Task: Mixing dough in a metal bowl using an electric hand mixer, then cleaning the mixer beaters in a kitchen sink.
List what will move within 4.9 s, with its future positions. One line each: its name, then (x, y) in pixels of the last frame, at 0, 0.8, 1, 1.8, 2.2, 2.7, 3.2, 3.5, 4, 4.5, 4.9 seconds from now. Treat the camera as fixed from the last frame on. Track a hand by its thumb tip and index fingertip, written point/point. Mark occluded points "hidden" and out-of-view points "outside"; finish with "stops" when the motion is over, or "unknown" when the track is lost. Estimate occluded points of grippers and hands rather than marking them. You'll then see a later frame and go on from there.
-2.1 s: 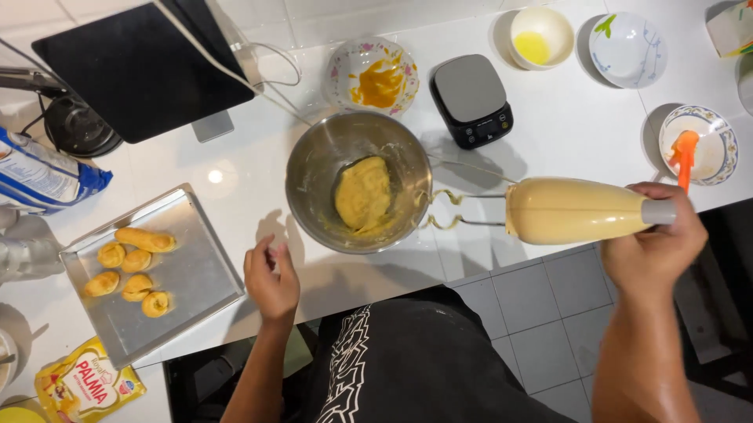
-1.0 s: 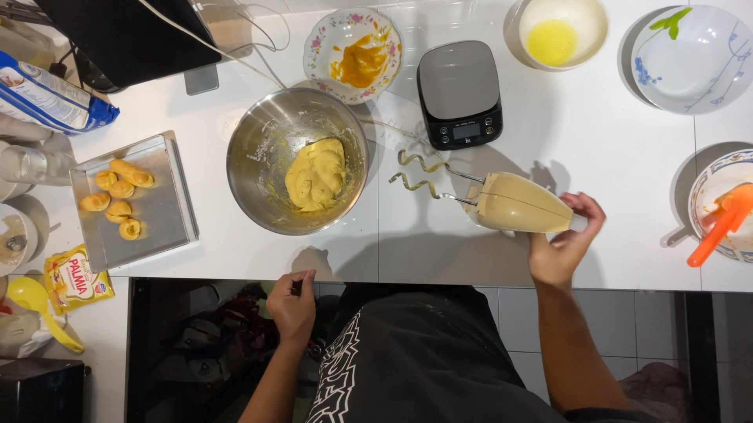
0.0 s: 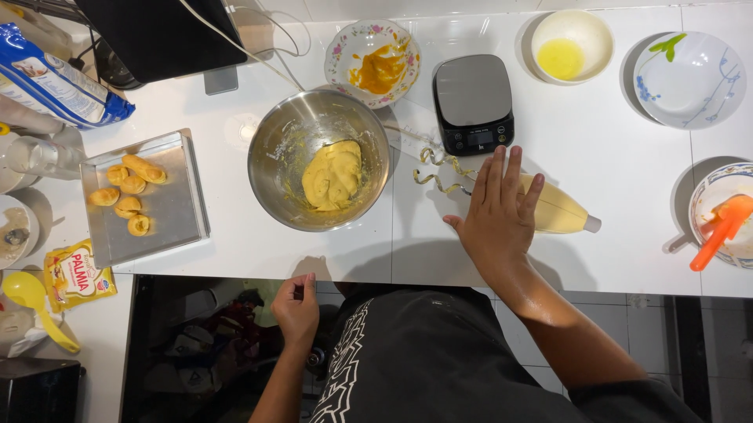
cream electric hand mixer: (548, 208) (548, 208) (548, 208) (522, 219) (525, 222) (527, 223) (525, 223) (522, 219) (522, 219) hidden hidden
pair of spiral metal dough hooks: (445, 173) (445, 173) (445, 173) (460, 154) (460, 157) (454, 155) (424, 144) (392, 174) (459, 241) outside outside
left hand: (309, 276)/(312, 281) (316, 281)/(318, 285) (333, 279)/(342, 298) (442, 179)/(450, 179) (450, 140)/(476, 135) (448, 135)/(470, 128) (412, 109)/(430, 106) (409, 147)/(422, 143) (522, 268)/(512, 273) outside outside
right hand: (446, 216)/(491, 157) (449, 224)/(506, 150) (734, 227)/(693, 184) (590, 259)/(537, 241) (594, 262)/(534, 238) (593, 260)/(536, 237) (605, 259)/(539, 236) (655, 310)/(610, 279) outside outside outside

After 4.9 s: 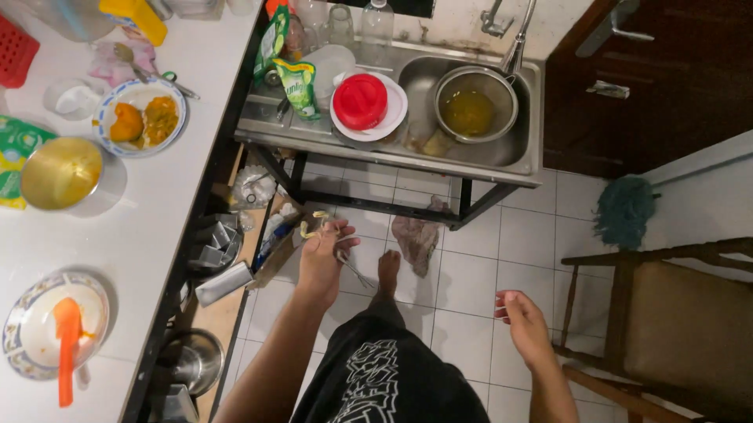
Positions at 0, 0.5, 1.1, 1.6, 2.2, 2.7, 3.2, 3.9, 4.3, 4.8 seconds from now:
pair of spiral metal dough hooks: (332, 243) (439, 144) (476, 107) (473, 85) (460, 74) (464, 72) (466, 81) (477, 91) stops
left hand: (329, 225)/(346, 223) (428, 127)/(440, 132) (463, 95)/(474, 101) (466, 80)/(477, 83) (453, 72)/(460, 72) (460, 74)/(465, 76) (475, 86)/(473, 85) (478, 102)/(475, 103) (483, 105)/(478, 107) (483, 106)/(480, 108)
right hand: (509, 294)/(495, 298) (578, 74)/(603, 49) (533, 19)/(539, 8) (510, 69)/(506, 76) (472, 79)/(480, 89) (468, 69)/(481, 79) (473, 91)/(477, 97) (481, 95)/(487, 102) (480, 92)/(481, 111) (484, 97)/(484, 106)

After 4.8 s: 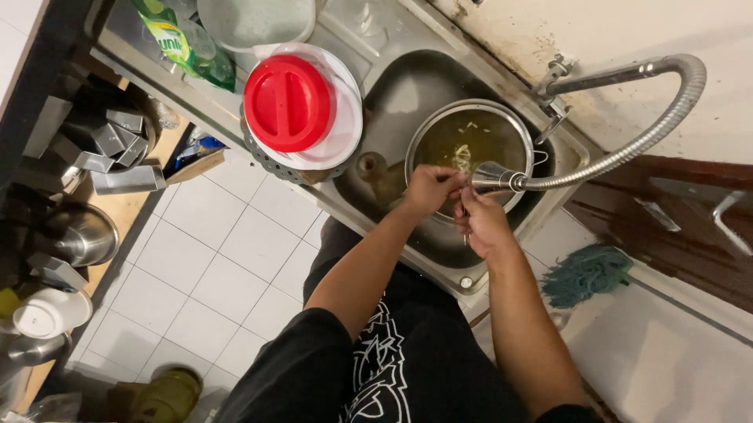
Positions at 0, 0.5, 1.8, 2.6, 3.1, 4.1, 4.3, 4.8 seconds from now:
left hand: (467, 178)/(465, 175) (470, 179)/(460, 171) (469, 171)/(465, 184) (468, 158)/(471, 170) (478, 169)/(464, 166) (457, 165)/(456, 161) (463, 160)/(460, 160) (460, 169)/(464, 164)
right hand: (464, 185)/(454, 200) (460, 185)/(457, 194) (468, 184)/(455, 196) (462, 198)/(456, 202) (466, 201)/(464, 214) (477, 198)/(470, 201) stops

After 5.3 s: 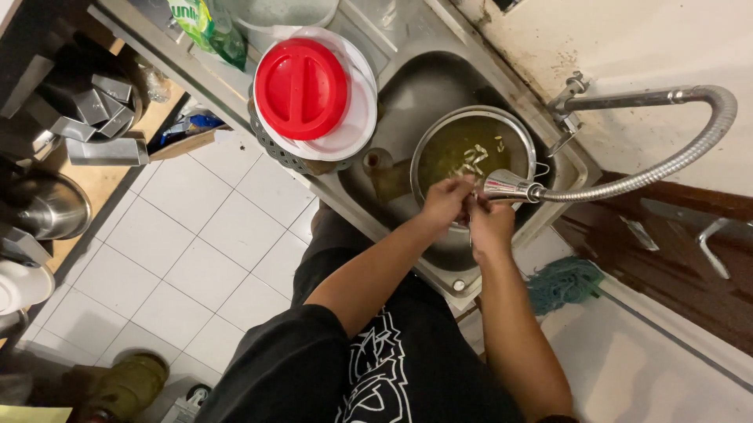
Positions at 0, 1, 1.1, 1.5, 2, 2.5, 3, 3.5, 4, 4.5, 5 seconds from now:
pair of spiral metal dough hooks: (473, 174) (479, 175) (480, 174) (477, 179) (479, 184) (472, 175) (469, 169) (469, 171) (467, 186) (466, 197) (470, 183)
left hand: (479, 182)/(479, 185) (491, 167)/(495, 164) (483, 173)/(483, 171) (484, 169)/(484, 176) (470, 153)/(475, 161) (472, 169)/(470, 170) (483, 166)/(486, 173) (474, 154)/(468, 164) (473, 180)/(475, 179) (466, 165)/(475, 179) (471, 172)/(475, 183)
right hand: (473, 196)/(471, 195) (481, 192)/(476, 205) (485, 193)/(477, 208) (482, 194)/(476, 206) (482, 199)/(475, 206) (473, 194)/(471, 205) (467, 197)/(461, 195) (473, 190)/(476, 200) (475, 209)/(471, 226) (475, 204)/(461, 216) (470, 193)/(467, 203)

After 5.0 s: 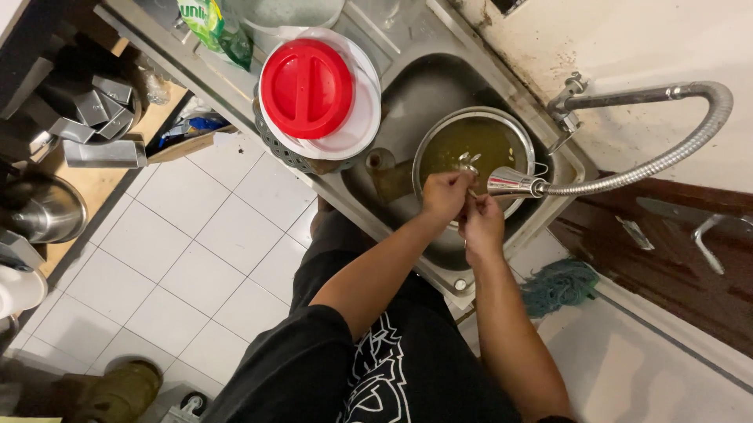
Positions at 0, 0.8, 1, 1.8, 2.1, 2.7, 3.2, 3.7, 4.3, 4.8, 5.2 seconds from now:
pair of spiral metal dough hooks: (469, 182) (469, 162) (478, 153) (479, 173) (458, 172) (462, 160) (458, 168) (455, 166) (445, 171) (451, 182) (451, 181)
left hand: (471, 171)/(474, 183) (485, 178)/(476, 167) (477, 169)/(474, 165) (481, 184)/(486, 190) (461, 176)/(463, 176) (459, 177)/(458, 171) (450, 175)/(451, 173) (455, 176)/(455, 175) (459, 164)/(454, 168) (462, 174)/(454, 178) (464, 176)/(463, 177)
right hand: (470, 192)/(467, 202) (466, 177)/(471, 185) (469, 171)/(471, 177) (469, 189)/(467, 199) (466, 178)/(456, 183) (461, 172)/(460, 169) (478, 184)/(464, 202) (466, 185)/(458, 188) (458, 189)/(459, 189) (474, 192)/(468, 211) (468, 184)/(465, 195)

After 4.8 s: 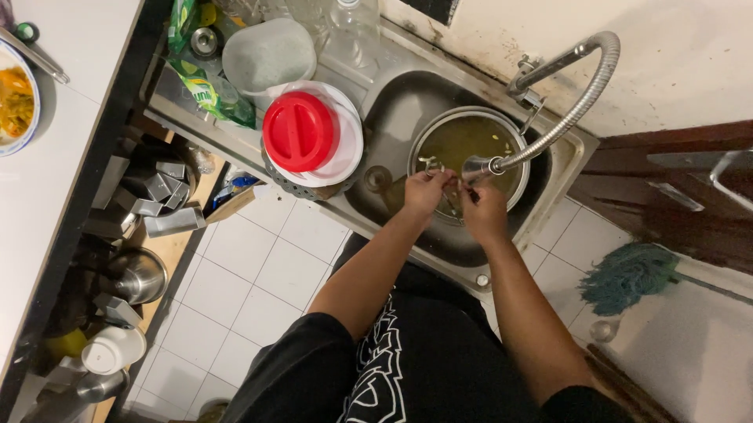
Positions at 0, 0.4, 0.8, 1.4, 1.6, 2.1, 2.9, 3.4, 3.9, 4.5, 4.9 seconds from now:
pair of spiral metal dough hooks: (442, 180) (441, 179) (441, 172) (444, 167) (445, 167) (445, 169) (445, 171) (450, 175) (468, 193) (471, 179) (460, 178)
left hand: (453, 171)/(449, 177) (450, 171)/(451, 173) (450, 160)/(450, 159) (439, 156)/(454, 160) (446, 156)/(455, 155) (442, 153)/(449, 153) (452, 171)/(447, 155) (455, 167)/(449, 161) (466, 177)/(466, 185) (463, 173)/(461, 172) (450, 164)/(458, 178)
right hand: (462, 184)/(461, 202) (457, 178)/(457, 189) (454, 167)/(465, 165) (445, 172)/(459, 172) (442, 176)/(447, 181) (455, 168)/(454, 175) (452, 190)/(457, 195) (457, 189)/(458, 197) (476, 213)/(480, 214) (476, 187)/(487, 198) (469, 187)/(474, 195)

